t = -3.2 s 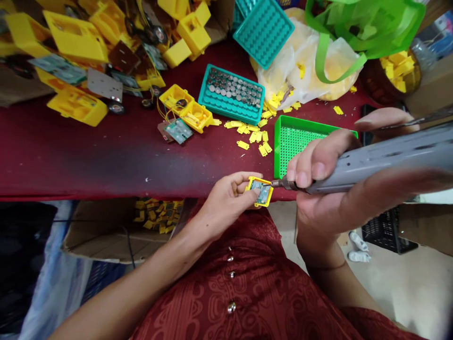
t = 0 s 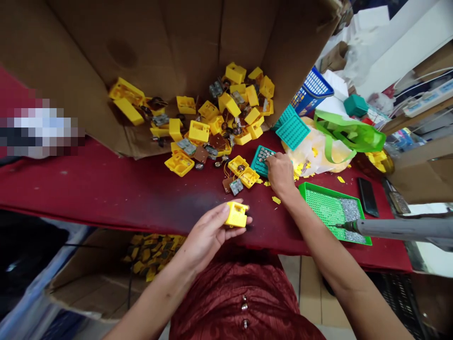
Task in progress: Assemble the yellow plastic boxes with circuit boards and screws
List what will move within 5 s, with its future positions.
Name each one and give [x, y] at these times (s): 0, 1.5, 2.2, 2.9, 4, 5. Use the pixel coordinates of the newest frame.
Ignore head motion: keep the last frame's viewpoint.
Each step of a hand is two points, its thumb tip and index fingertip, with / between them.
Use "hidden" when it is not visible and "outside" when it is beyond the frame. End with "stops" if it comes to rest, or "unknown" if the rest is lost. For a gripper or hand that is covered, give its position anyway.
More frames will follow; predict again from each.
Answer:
yellow plastic box: [237, 214] [238, 210] [243, 204] [253, 203] [253, 210] [257, 214]
left hand: [234, 207]/[242, 203] [242, 206]/[242, 196] [242, 198]/[245, 194] [261, 209]/[258, 194] [251, 204]/[259, 199] [257, 208]/[259, 202]
right hand: [268, 161]/[266, 165] [244, 206]/[242, 214] [256, 196]/[251, 196] [257, 204]/[251, 204] [283, 219]/[277, 220] [274, 222]/[273, 227]

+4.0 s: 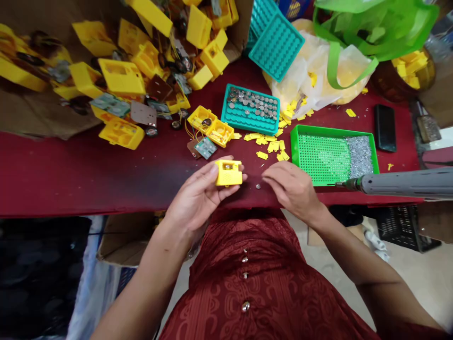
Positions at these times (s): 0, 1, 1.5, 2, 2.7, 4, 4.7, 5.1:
yellow plastic box: [229, 173] [233, 177] [231, 178] [208, 173] [213, 176] [225, 174] [236, 176] [236, 177]
left hand: [224, 167]/[234, 159] [230, 171]/[235, 162] [228, 171]/[236, 164] [213, 167]/[218, 161] [220, 174]/[220, 163] [238, 175]/[229, 159] [250, 179]/[240, 163] [251, 178]/[241, 163]
right hand: [267, 177]/[262, 179] [258, 182]/[258, 188] [246, 162]/[252, 162] [253, 110]/[250, 115] [257, 104]/[252, 107] [231, 168]/[232, 171] [241, 170]/[241, 173] [241, 172]/[242, 174]

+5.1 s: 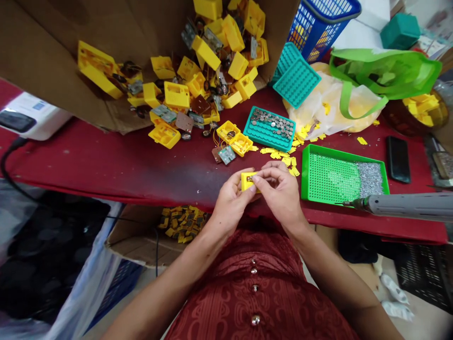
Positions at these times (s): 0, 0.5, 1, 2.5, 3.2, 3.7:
small yellow battery cover: hidden hidden hidden [264, 174] [253, 177] [250, 181]
left hand: [262, 184]/[254, 171] [261, 189]/[257, 176] [251, 179]/[254, 175] [252, 182]/[245, 169] [256, 186]/[251, 166] [253, 177]/[254, 173]
right hand: [254, 177]/[254, 180] [249, 181]/[261, 178] [263, 181]/[265, 185] [263, 174]/[265, 170] [257, 176]/[258, 176] [258, 176]/[264, 174]

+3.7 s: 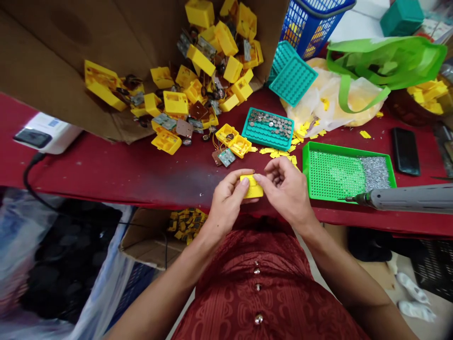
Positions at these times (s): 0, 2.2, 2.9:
yellow plastic box: [251, 186] [270, 188] [289, 189]
grey electric screwdriver: [409, 199] [409, 199] outside
small yellow battery cover: [249, 181] [270, 184] [288, 185]
left hand: [252, 178]/[253, 174] [281, 191]/[271, 175] [302, 195]/[288, 179]
right hand: [257, 176]/[263, 175] outside [447, 171]/[425, 159]

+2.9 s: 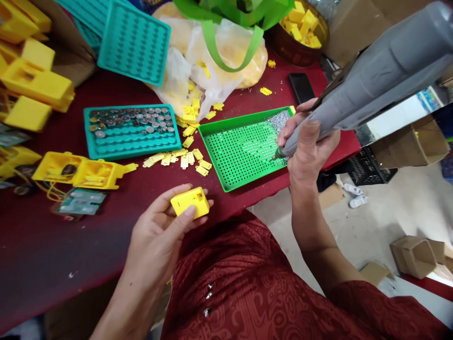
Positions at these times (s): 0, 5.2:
yellow plastic box: [190, 204] [107, 320]
left hand: [203, 205]/[190, 188] [112, 324]/[127, 300]

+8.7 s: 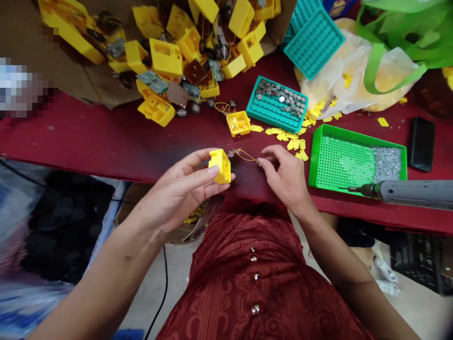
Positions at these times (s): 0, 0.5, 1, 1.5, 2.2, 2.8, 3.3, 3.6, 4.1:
yellow plastic box: [220, 166] [229, 171] [251, 179] [253, 180] [249, 182] [244, 182] [244, 188] [230, 186] [223, 191]
small wired circuit board: [232, 154] [238, 156] [258, 156] [265, 161] [273, 165] [269, 165] [267, 168] [235, 192] [213, 214]
small round wired speaker: [260, 161] [265, 162] [261, 179] [262, 182] [257, 186] [252, 186] [251, 193] [241, 195] [224, 198]
left hand: [224, 169]/[223, 154] [227, 161]/[232, 159] [254, 177]/[254, 166] [258, 181]/[253, 165] [258, 182]/[260, 168] [267, 185]/[254, 169] [263, 190]/[259, 176] [235, 189]/[236, 174] [229, 194]/[231, 177]
right hand: [258, 159]/[255, 158] [266, 162]/[264, 162] [264, 180]/[260, 178] [267, 184]/[262, 186] [263, 188]/[258, 185] [283, 181]/[282, 167] [274, 172]/[272, 171] [246, 194]/[238, 195] [226, 219]/[219, 221]

